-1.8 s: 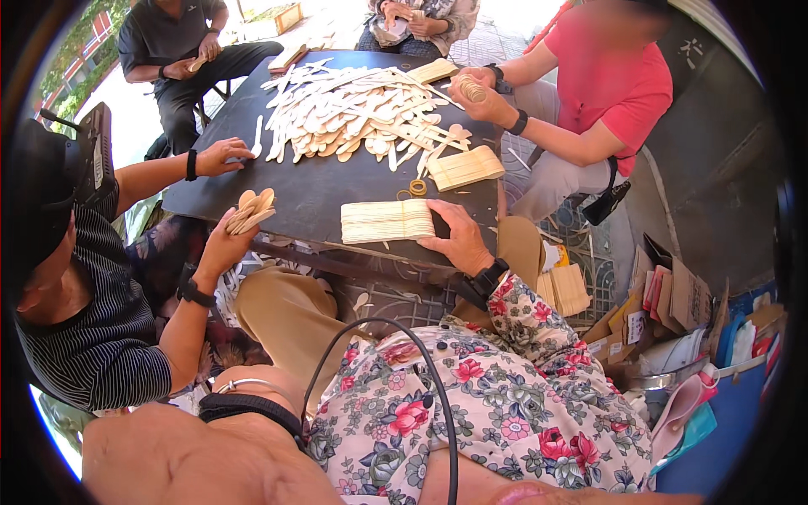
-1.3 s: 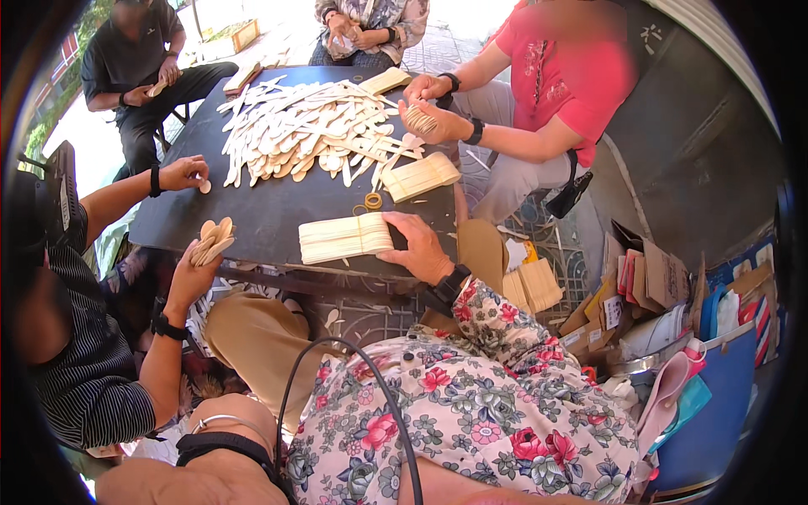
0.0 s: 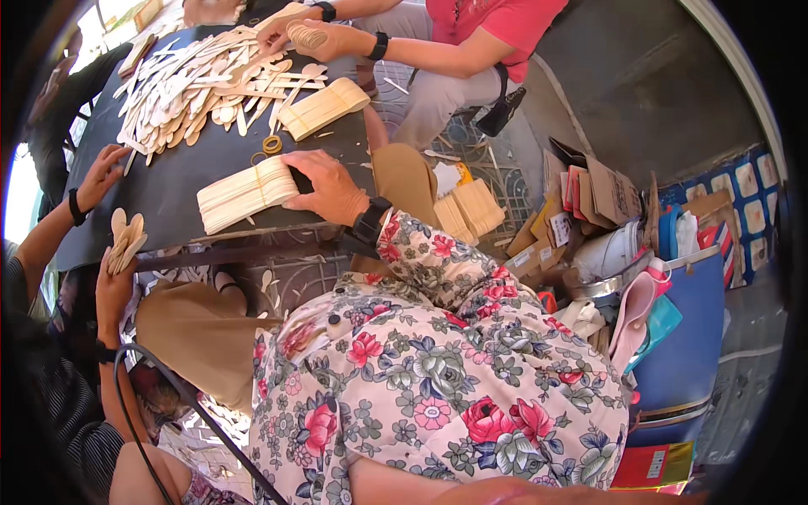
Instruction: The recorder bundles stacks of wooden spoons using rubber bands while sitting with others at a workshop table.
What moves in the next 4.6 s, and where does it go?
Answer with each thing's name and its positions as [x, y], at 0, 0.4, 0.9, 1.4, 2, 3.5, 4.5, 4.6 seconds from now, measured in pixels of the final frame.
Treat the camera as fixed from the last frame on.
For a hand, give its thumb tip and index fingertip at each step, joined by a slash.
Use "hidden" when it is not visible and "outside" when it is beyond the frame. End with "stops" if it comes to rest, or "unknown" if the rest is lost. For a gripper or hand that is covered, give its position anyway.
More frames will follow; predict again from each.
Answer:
rubber-banded bundle of wooden spoons: [247, 194] [251, 195] [247, 194] [255, 194] [249, 212] [253, 210] [267, 160] [268, 155]
left hand: [129, 263]/[118, 248] [134, 268]/[130, 252] [135, 270]/[137, 253] [247, 231]/[226, 185] [243, 249]/[219, 199] [241, 245]/[218, 193] [250, 207]/[242, 187] [252, 208]/[244, 189]
right hand: [292, 206]/[288, 161] [293, 208]/[289, 162] [294, 204]/[289, 156] [307, 206]/[297, 157] [293, 226]/[276, 174] [270, 184]/[267, 173] [270, 200]/[259, 180] [270, 202]/[259, 182]

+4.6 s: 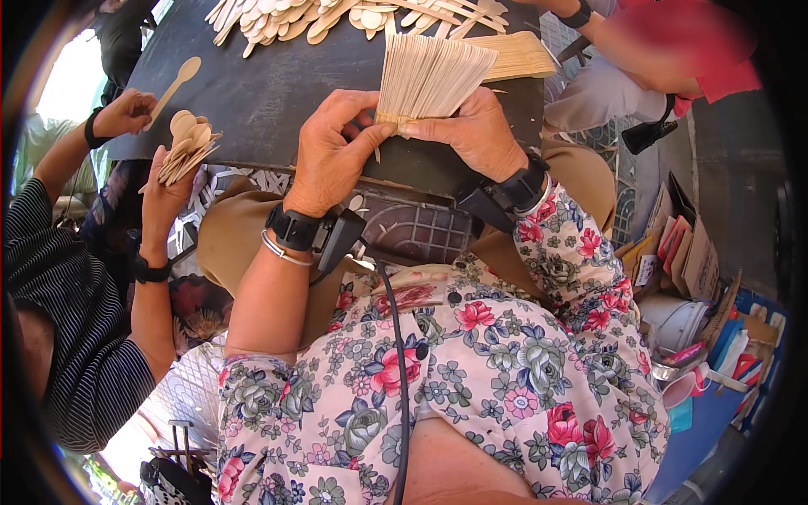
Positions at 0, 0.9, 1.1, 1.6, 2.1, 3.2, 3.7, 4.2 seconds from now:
rubber-banded bundle of wooden spoons: [425, 81] [412, 89] [411, 89] [408, 90] [404, 92] [401, 99] stops
left hand: [389, 130]/[386, 106] [385, 133]/[383, 109] [389, 138]/[388, 115] [409, 119]/[408, 92] [425, 104]/[424, 78] [388, 78]/[406, 71] [383, 65]/[419, 70] [408, 102]/[411, 77]
right hand: [413, 130]/[406, 105] [399, 132]/[394, 106] [399, 132]/[395, 105] [396, 134]/[393, 105] [391, 137]/[388, 111] [387, 139]/[388, 116] stops

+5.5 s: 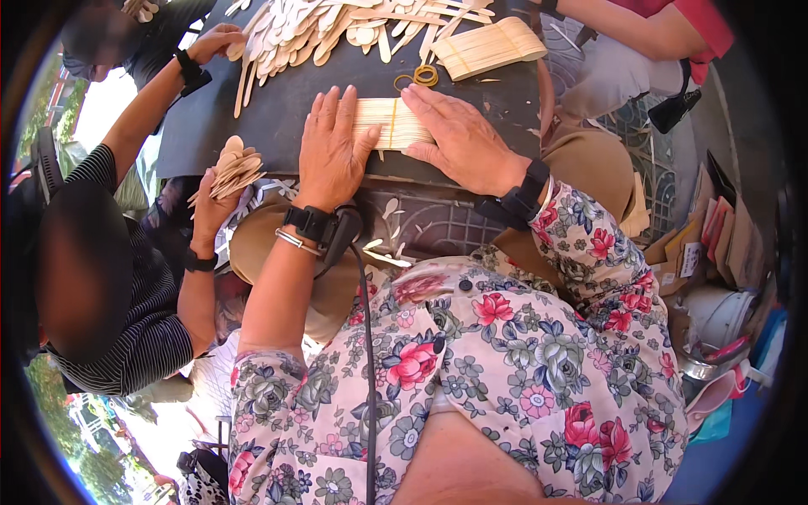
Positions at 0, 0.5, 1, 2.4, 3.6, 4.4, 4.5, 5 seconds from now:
rubber-banded bundle of wooden spoons: [386, 124] [393, 123] [398, 128] [403, 121] [411, 118] [388, 116] stops
left hand: [377, 131]/[352, 92] [385, 153]/[362, 98] [410, 153]/[397, 105] [413, 148]/[369, 90] [402, 145]/[372, 98] [379, 139]/[354, 96] stops
right hand: [411, 153]/[412, 98] [432, 153]/[432, 95] [438, 151]/[431, 97] [423, 146]/[427, 89] [451, 139]/[437, 86] [425, 144]/[420, 83] [423, 147]/[421, 82] [430, 129]/[423, 79]

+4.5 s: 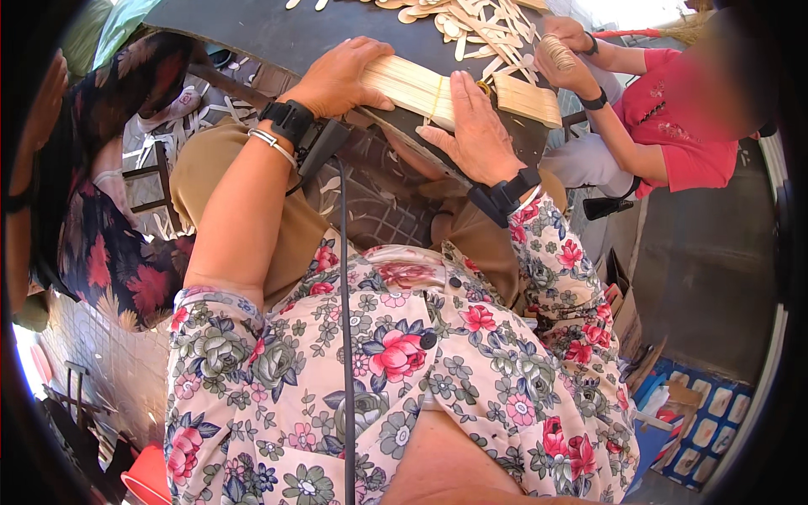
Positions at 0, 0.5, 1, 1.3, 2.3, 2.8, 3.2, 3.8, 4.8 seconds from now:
rubber-banded bundle of wooden spoons: [410, 88] [408, 87] [408, 87] [423, 82] [399, 54] [431, 70] [426, 83] [422, 77] [412, 98]
left hand: [387, 103]/[391, 51] [379, 99]/[392, 50] [386, 104]/[397, 37] [411, 73]/[407, 13] [418, 42]/[425, 28] [444, 80]/[451, 67] [453, 80]/[461, 66] [458, 75]/[463, 58] [437, 58]/[439, 30]
right hand: [426, 132]/[460, 78] [437, 122]/[457, 77] [436, 133]/[445, 96] [434, 135]/[442, 98] [425, 89]/[428, 78] [427, 109]/[425, 90] [420, 119]/[417, 96] [420, 115]/[415, 92] [430, 147]/[400, 121]

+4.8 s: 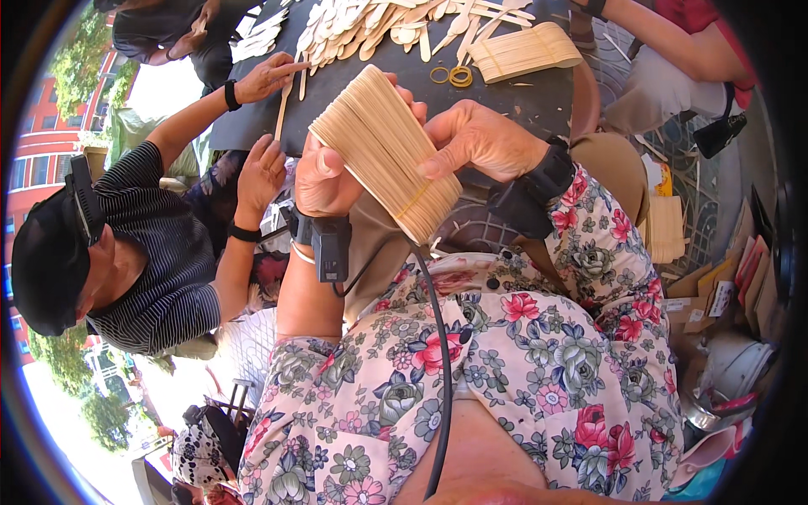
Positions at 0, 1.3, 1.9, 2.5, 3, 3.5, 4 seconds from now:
rubber-banded bundle of wooden spoons: [385, 154] [400, 125] [407, 119] [405, 108] [408, 110] [443, 124] [446, 125]
left hand: [336, 158]/[386, 81] [426, 167]/[379, 81] [420, 143]/[384, 74] [429, 135]/[388, 70] [394, 118]/[377, 57] [413, 147]/[384, 93] [440, 151]/[423, 98]
right hand: [424, 177]/[406, 162] [420, 171]/[414, 105] [442, 170]/[427, 108] [399, 178]/[403, 78] [437, 165]/[430, 80] [477, 155]/[479, 117] [478, 153]/[477, 108]

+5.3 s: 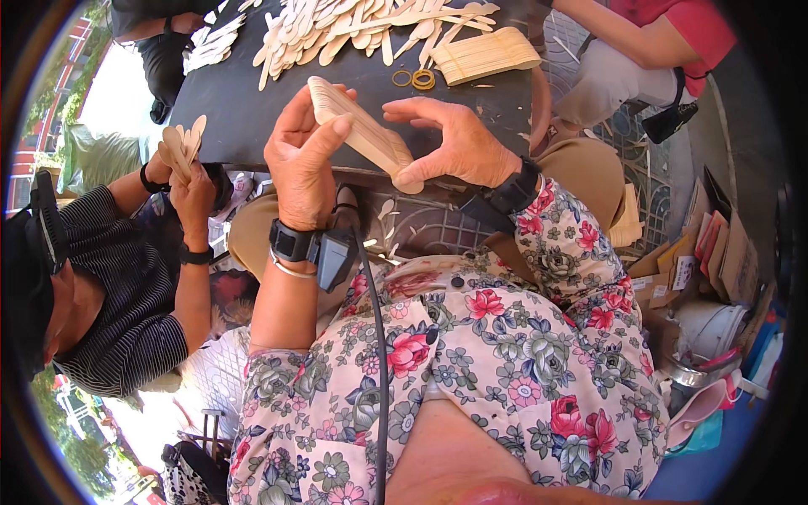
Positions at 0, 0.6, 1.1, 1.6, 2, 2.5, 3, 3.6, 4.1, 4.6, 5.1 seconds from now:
rubber-banded bundle of wooden spoons: [362, 133] [338, 63] [361, 77] [371, 87] [375, 85] [376, 109] [381, 157] [384, 163] [373, 132] [374, 150] [379, 177]
rubber-banded bundle of wooden spoons: [486, 56] [476, 61] [407, 67] [397, 81] [398, 80] [401, 101] [410, 151] [409, 159] [400, 127] [404, 147] [404, 175]
left hand: [348, 123]/[328, 84] [341, 57]/[312, 10] [382, 99]/[334, 22] [399, 130]/[350, 35] [405, 139]/[356, 37] [407, 172]/[358, 55] [408, 193]/[384, 96] [400, 194]/[378, 96] [400, 196]/[360, 74] [396, 197]/[368, 84] [401, 208]/[376, 115]
right hand: [406, 176]/[390, 115] [485, 72]/[464, 45] [432, 103]/[406, 17] [422, 127]/[397, 33] [421, 130]/[396, 37] [425, 146]/[404, 53] [415, 182]/[407, 87] [417, 182]/[410, 88] [413, 167]/[402, 71] [415, 180]/[407, 80] [409, 196]/[409, 104]

